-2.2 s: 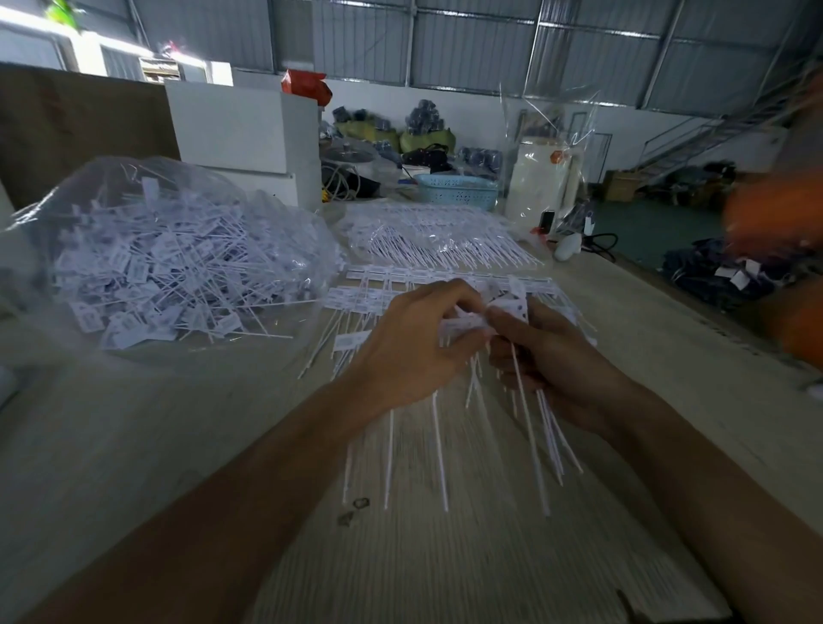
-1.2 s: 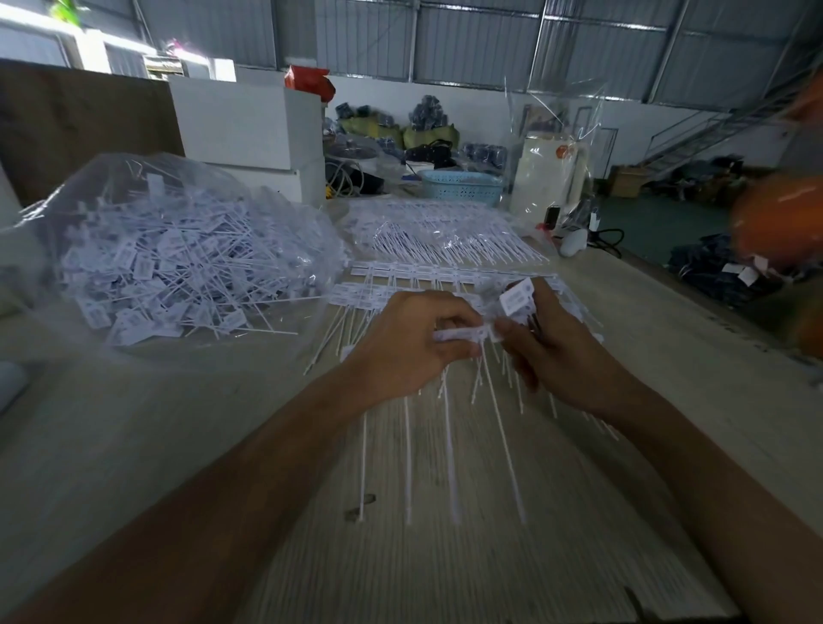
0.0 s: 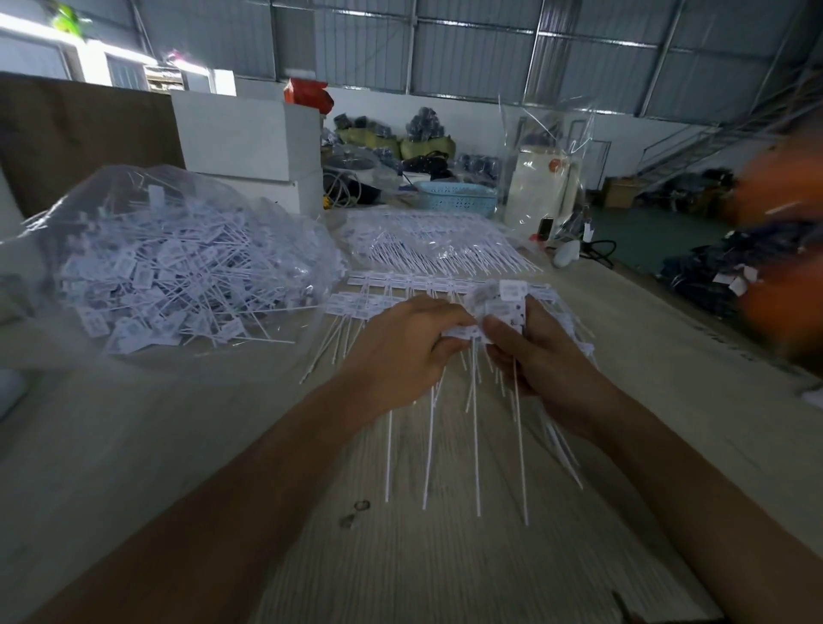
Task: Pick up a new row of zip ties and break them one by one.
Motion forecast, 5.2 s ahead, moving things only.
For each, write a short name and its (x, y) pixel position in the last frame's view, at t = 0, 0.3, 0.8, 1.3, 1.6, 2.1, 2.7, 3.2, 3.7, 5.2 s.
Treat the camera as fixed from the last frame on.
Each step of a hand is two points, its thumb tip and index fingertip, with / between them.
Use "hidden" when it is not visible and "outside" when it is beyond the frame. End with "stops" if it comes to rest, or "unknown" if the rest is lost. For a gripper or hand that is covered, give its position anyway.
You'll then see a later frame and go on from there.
row of white zip ties: (457, 332) (442, 342) (450, 341) (466, 328) (462, 341) (454, 356) (467, 326) (475, 335) (479, 323) hidden
bunch of separated white zip ties: (517, 345) (512, 338) (519, 339) (519, 362) (509, 341) (525, 332) (521, 364) (517, 353) (534, 334) (398, 234)
left hand: (462, 336)/(473, 319) (470, 339)/(470, 348) (474, 351)/(479, 322) (453, 344)/(472, 309) (460, 345)/(475, 333) (470, 367)/(477, 344) (476, 352)/(481, 304) (453, 326)/(474, 328) (463, 318)/(478, 311) (255, 178)/(228, 146)
right hand: (484, 314)/(482, 313) (482, 331)/(484, 308) (499, 314)/(492, 326) (484, 318)/(501, 333) (480, 325)/(482, 316) (499, 319)/(510, 299) (479, 312)/(480, 329) (486, 314)/(490, 329) (507, 305)/(506, 293) (342, 233)/(358, 202)

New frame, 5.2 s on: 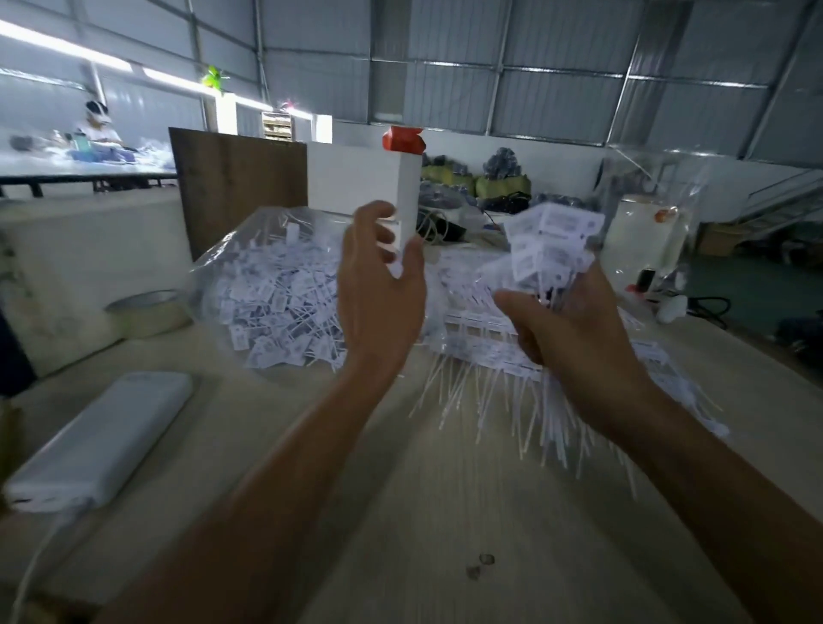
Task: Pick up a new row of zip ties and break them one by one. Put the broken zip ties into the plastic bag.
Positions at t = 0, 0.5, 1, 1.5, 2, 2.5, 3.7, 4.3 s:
bunch of separated white zip ties: (550, 296) (240, 292) (267, 241) hidden hidden hidden hidden hidden
clear plastic bag of loose zip ties: (309, 289) (325, 292) (311, 286) (317, 292) (323, 291) (337, 278) (335, 296) (335, 296)
row of white zip ties: hidden hidden hidden hidden hidden hidden (598, 326) (565, 355)
left hand: (416, 234)/(398, 207) (210, 265)/(212, 272) (183, 219)/(210, 238) (184, 222)/(206, 226) (182, 232)/(198, 233) (267, 245)/(259, 207) (611, 331)/(626, 310) (517, 341)/(525, 337)
right hand: (494, 290)/(512, 263) (244, 289)/(230, 263) (256, 255)/(253, 236) (258, 270)/(264, 255) (311, 244)/(294, 236) (318, 321)/(288, 284) (705, 377)/(711, 384) (714, 376)/(685, 361)

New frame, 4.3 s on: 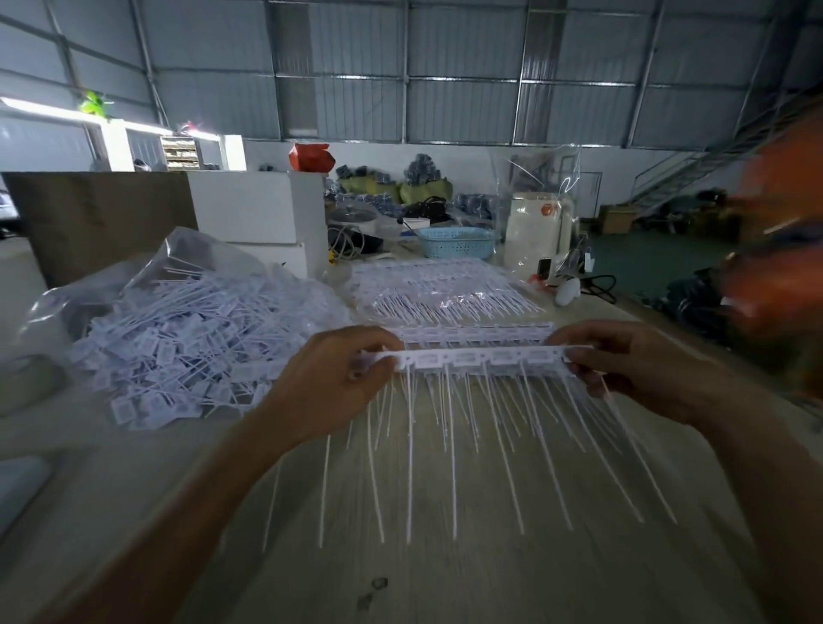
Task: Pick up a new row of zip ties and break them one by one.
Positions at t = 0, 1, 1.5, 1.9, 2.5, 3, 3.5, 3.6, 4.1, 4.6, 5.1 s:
row of white zip ties: (444, 359) (367, 435) (371, 442) (367, 425) (377, 432) (378, 433) (387, 414) (383, 423) (381, 426) (384, 435) (398, 420)
bunch of separated white zip ties: hidden hidden (567, 355) (531, 407) (534, 413) (538, 378) (554, 424) (547, 424) (536, 420) (531, 380) (541, 422)
left hand: (394, 354)/(403, 349) (484, 403)/(486, 403) (513, 411)/(504, 425) (505, 406)/(490, 386) (475, 398)/(481, 400) (498, 417)/(497, 392) (469, 406)/(480, 371) (475, 406)/(476, 385) (462, 391)/(474, 415) (494, 417)/(494, 402) (487, 408)/(480, 390)
right hand: (571, 356)/(550, 346) (500, 384)/(496, 395) (554, 356)/(542, 349) (492, 384)/(507, 416) (500, 385)/(507, 405) (535, 369)/(519, 361) (502, 378)/(504, 398) (493, 380)/(496, 403) (499, 386)/(502, 397) (525, 364)/(511, 366) (499, 381)/(495, 400)

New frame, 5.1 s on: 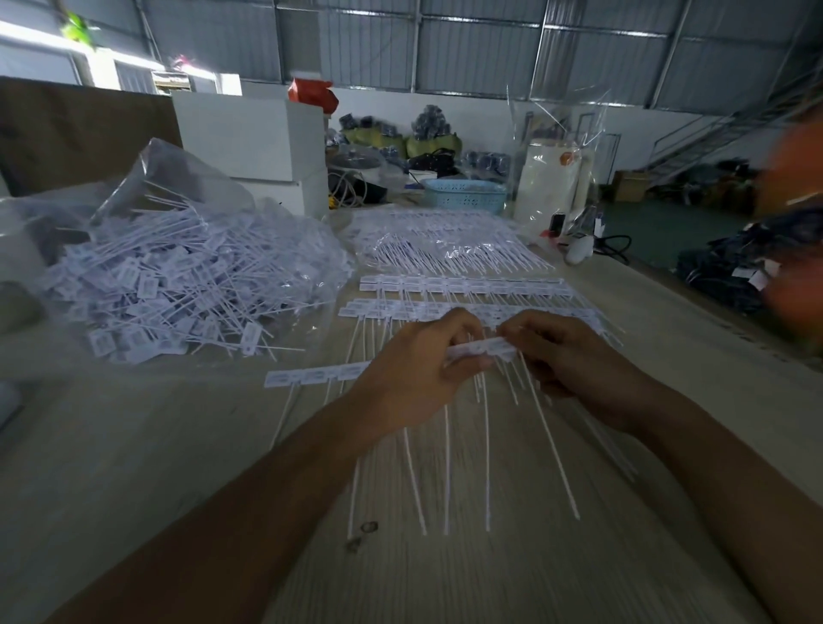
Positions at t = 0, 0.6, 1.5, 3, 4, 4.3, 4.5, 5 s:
row of white zip ties: (392, 365) (391, 362) (397, 355) (422, 349) (438, 365) (431, 346) (452, 333) (447, 347)
bunch of separated white zip ties: (547, 373) (532, 365) (530, 388) (537, 389) (609, 328) (531, 389) (541, 373) (525, 359)
left hand: (489, 356)/(482, 337) (479, 342)/(486, 329) (501, 356)/(481, 323) (485, 348)/(493, 320) (498, 363)/(500, 352) (492, 358)/(481, 323) (479, 344)/(489, 309) (463, 341)/(474, 342)
right hand: (504, 328)/(499, 348) (497, 323)/(504, 354) (483, 316)/(477, 354) (484, 324)/(494, 348) (579, 283)/(580, 305) (476, 329)/(483, 357) (503, 313)/(507, 340) (494, 331)/(496, 340)

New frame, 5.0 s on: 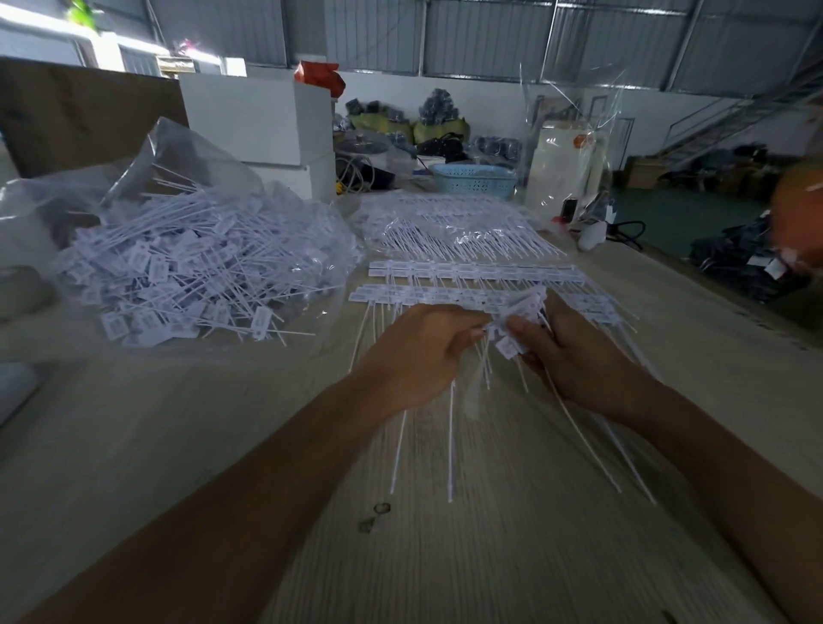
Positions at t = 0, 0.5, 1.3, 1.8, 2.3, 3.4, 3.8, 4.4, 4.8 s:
row of white zip ties: (460, 332) (475, 338) (484, 318) (486, 330) (498, 351) (490, 318) (480, 321) (496, 321) hidden
bunch of separated white zip ties: (540, 345) (556, 323) (546, 357) (534, 346) (607, 307) (550, 349) (545, 349) (531, 353) (511, 354)
left hand: (476, 326)/(487, 328) (494, 328)/(501, 349) (480, 329)/(495, 298) (462, 332)/(482, 329) (494, 342)/(504, 368) (453, 327)/(481, 312) (473, 307)/(483, 320) (494, 315)/(505, 300) (496, 302)/(500, 288)
right hand: (509, 316)/(511, 326) (533, 297)/(540, 291) (514, 294)/(517, 332) (504, 324)/(499, 335) (579, 282)/(568, 280) (513, 308)/(529, 333) (506, 316)/(513, 341) (508, 295)/(475, 322) (497, 292)/(475, 311)

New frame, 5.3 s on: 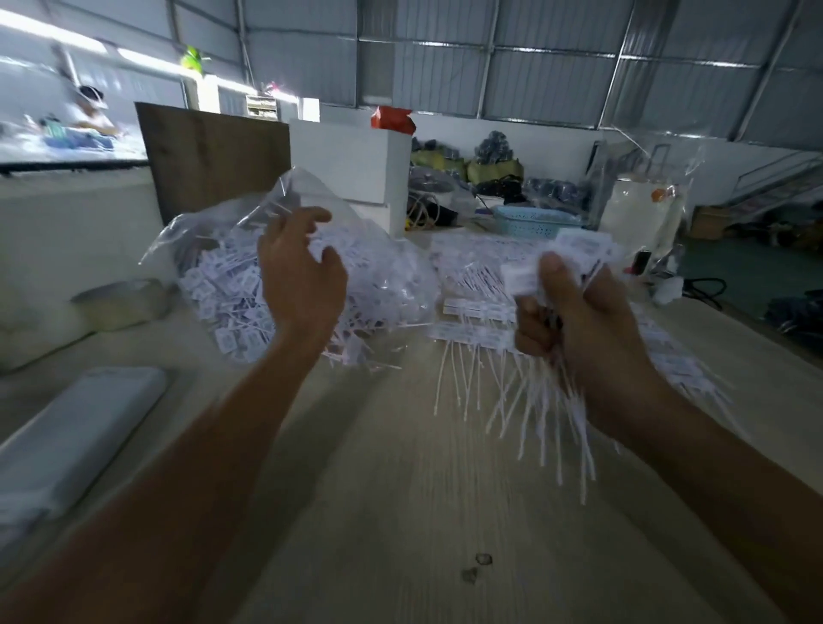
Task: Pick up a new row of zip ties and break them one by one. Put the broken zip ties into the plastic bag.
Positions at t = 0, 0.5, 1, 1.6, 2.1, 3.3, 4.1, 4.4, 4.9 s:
clear plastic bag of loose zip ties: (302, 277) (281, 274) (285, 269) (305, 274) (302, 283) stops
bunch of separated white zip ties: (559, 309) (233, 266) (279, 220) hidden hidden hidden hidden hidden hidden
stack of white zip tie rows: (553, 337) hidden hidden hidden (555, 340) (576, 380) (590, 386) stops
row of white zip ties: hidden hidden hidden hidden hidden (564, 360) (578, 289) (576, 299) (486, 387)
left hand: (326, 254)/(329, 218) (196, 222)/(119, 204) (209, 239)/(159, 210) (329, 314)/(317, 282) (324, 258)/(324, 283) (501, 345)/(514, 331) (555, 286)/(563, 283) (550, 271)/(546, 286) (603, 378)/(608, 352)
right hand: (545, 258)/(533, 284) (236, 274)/(224, 245) (288, 230)/(279, 201) (279, 262)/(278, 195) (542, 350)/(522, 345) (629, 385)/(613, 373) (725, 308)/(716, 290) (699, 340)/(700, 343) (639, 371)/(624, 355)

